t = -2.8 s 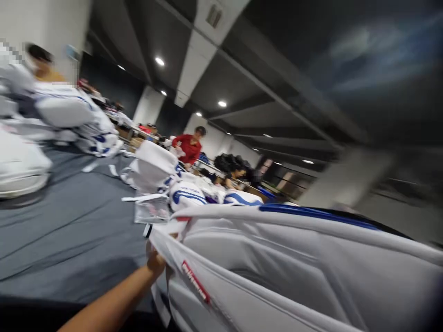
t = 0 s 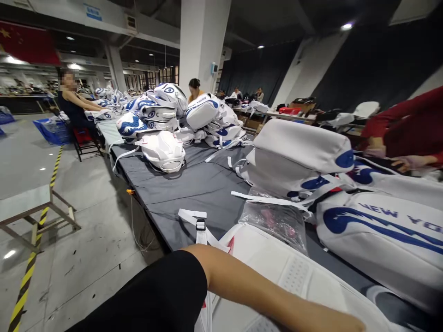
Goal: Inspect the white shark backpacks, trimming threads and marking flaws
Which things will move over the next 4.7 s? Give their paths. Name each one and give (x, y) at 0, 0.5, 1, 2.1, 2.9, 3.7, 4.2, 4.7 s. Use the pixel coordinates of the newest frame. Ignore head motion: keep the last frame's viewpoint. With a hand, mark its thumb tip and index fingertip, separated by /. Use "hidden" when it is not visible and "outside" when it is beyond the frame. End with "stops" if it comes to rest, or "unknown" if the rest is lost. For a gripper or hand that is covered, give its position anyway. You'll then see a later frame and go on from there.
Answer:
white shark backpack: (284, 286) (263, 316) (282, 261) (281, 258) (275, 256) (284, 299) (260, 305) (230, 311)
green pen-shaped tool: hidden outside outside outside outside hidden hidden (271, 314)

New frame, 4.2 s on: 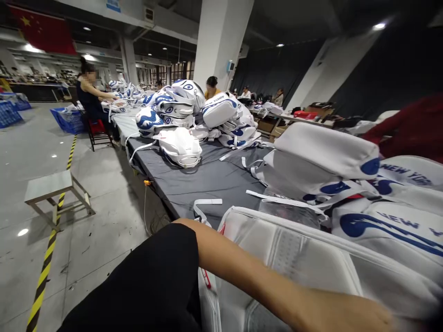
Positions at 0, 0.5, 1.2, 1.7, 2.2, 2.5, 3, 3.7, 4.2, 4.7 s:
white shark backpack: (285, 285) (262, 286) (296, 278) (291, 273) (286, 269) (272, 272) (285, 286) (292, 286) (292, 287) (295, 283)
green pen-shaped tool: hidden (303, 290) (311, 287) (312, 273) (313, 263) (314, 258) (322, 267) (323, 288) (318, 289) (324, 295)

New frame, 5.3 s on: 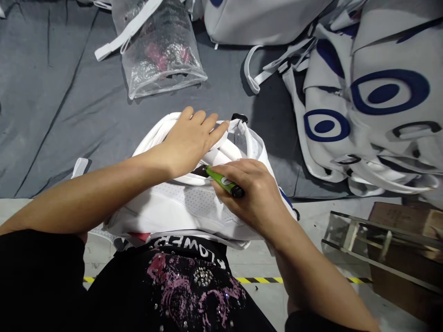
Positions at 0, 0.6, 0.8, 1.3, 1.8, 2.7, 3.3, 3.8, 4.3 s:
white shark backpack: (201, 184) (199, 184) (199, 184) (205, 192) (210, 198) (216, 194) (215, 195) (214, 196) (210, 199)
green pen-shaped tool: (220, 180) (220, 177) (217, 175) (203, 183) (194, 192) (173, 177) (172, 174) (170, 175) (164, 175)
left hand: (246, 156)/(271, 123) (246, 150)/(270, 122) (249, 152)/(269, 123) (218, 166)/(255, 117) (198, 157)/(245, 122) (193, 147)/(231, 104) (193, 150)/(230, 106) (192, 149)/(231, 108) (193, 151)/(228, 110)
right hand: (254, 181)/(248, 176) (252, 179)/(247, 174) (247, 178)/(243, 173) (239, 182)/(234, 175) (234, 184)/(228, 180) (211, 176)/(202, 166) (214, 174)/(204, 163) (214, 175)/(201, 163) (213, 175)/(198, 162)

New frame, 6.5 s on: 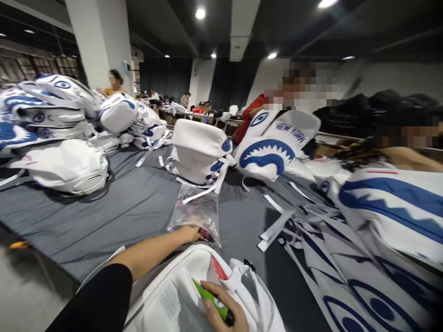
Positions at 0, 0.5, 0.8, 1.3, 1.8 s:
green pen-shaped tool: hidden hidden hidden (220, 276) (229, 293)
black and pink tag: hidden (209, 248) (196, 252) (197, 250) (208, 267)

